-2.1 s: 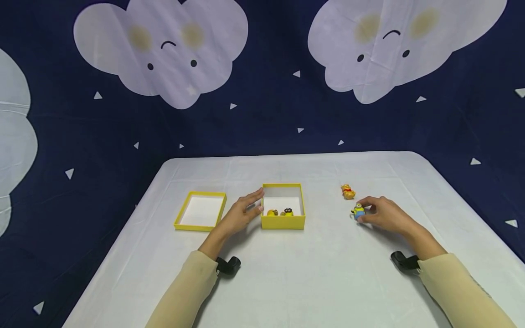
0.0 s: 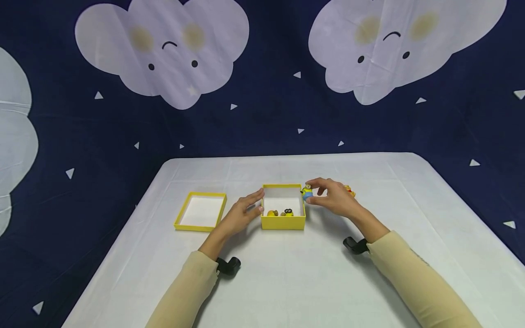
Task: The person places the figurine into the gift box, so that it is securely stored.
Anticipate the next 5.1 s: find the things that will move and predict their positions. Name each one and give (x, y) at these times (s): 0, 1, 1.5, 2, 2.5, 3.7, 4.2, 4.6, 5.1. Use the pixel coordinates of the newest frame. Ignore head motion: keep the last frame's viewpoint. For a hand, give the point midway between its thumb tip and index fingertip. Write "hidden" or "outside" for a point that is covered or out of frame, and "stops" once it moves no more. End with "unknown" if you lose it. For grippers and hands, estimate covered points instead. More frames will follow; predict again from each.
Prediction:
minion figurine in blue overalls: (307, 193) (293, 195) (292, 197) (291, 199) (291, 200) stops
right hand: (307, 193) (293, 195) (292, 198) stops

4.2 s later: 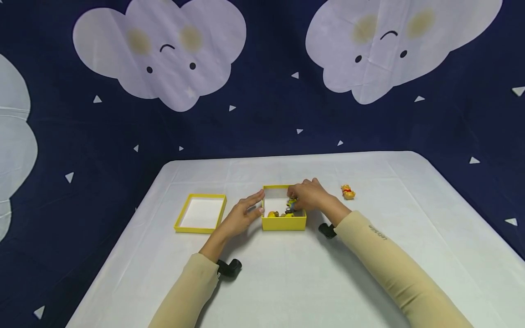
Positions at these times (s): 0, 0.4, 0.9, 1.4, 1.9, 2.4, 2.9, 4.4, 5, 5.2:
right hand: (291, 203) (291, 202) (291, 203) (290, 202) (295, 194) (312, 185) (328, 183) (348, 189) stops

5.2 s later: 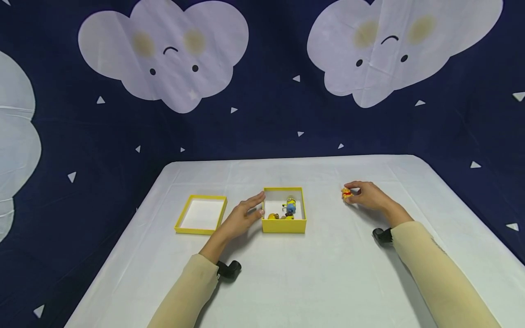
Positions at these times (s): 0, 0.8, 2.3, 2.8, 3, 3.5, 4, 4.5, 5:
Winnie the Pooh figurine: (347, 194) (344, 192) (306, 189) (295, 190) (290, 191) (282, 195) (277, 196) (274, 200) (274, 202)
right hand: (347, 194) (345, 191) (307, 189) (294, 191) (289, 191) (282, 194) (276, 197) (274, 200) (272, 203)

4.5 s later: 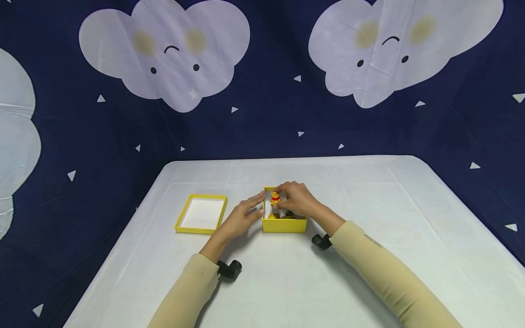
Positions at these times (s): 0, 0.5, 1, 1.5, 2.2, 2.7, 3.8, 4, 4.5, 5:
right hand: (274, 199) (273, 203) (272, 205) (273, 207) (273, 203) (273, 199) (254, 207) (246, 210) (230, 214) (223, 217)

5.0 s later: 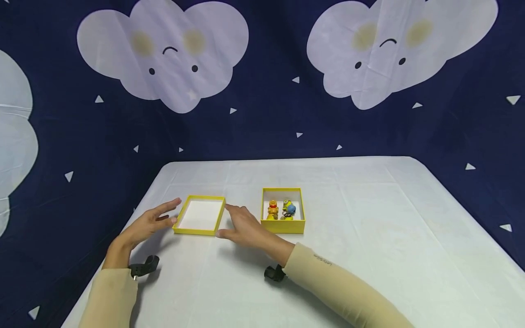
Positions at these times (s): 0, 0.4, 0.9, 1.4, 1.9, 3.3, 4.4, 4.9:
yellow gift box lid: (199, 215) (199, 215) (199, 215) (199, 214) (198, 216) (196, 203) (223, 189) (244, 181)
left hand: (178, 211) (176, 213) (176, 218) (176, 220) (177, 222) (173, 211) (198, 198) (221, 192)
right hand: (221, 218) (219, 218) (218, 220) (218, 222) (218, 221) (218, 209) (249, 196) (270, 191)

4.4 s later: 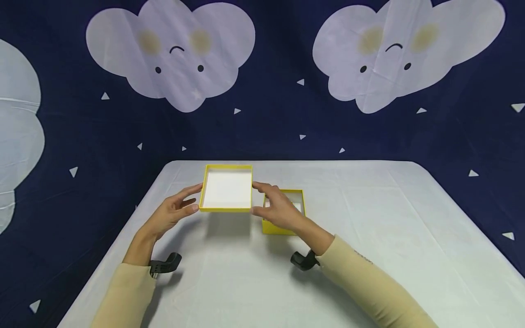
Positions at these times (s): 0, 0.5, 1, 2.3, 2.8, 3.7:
yellow gift box lid: (226, 189) (248, 181) (263, 178) (286, 191) (286, 197) (285, 203)
left hand: (201, 197) (224, 191) (240, 189) (263, 195) (265, 201) (264, 208)
right hand: (252, 197) (272, 192) (286, 187) (307, 193) (308, 204) (306, 210)

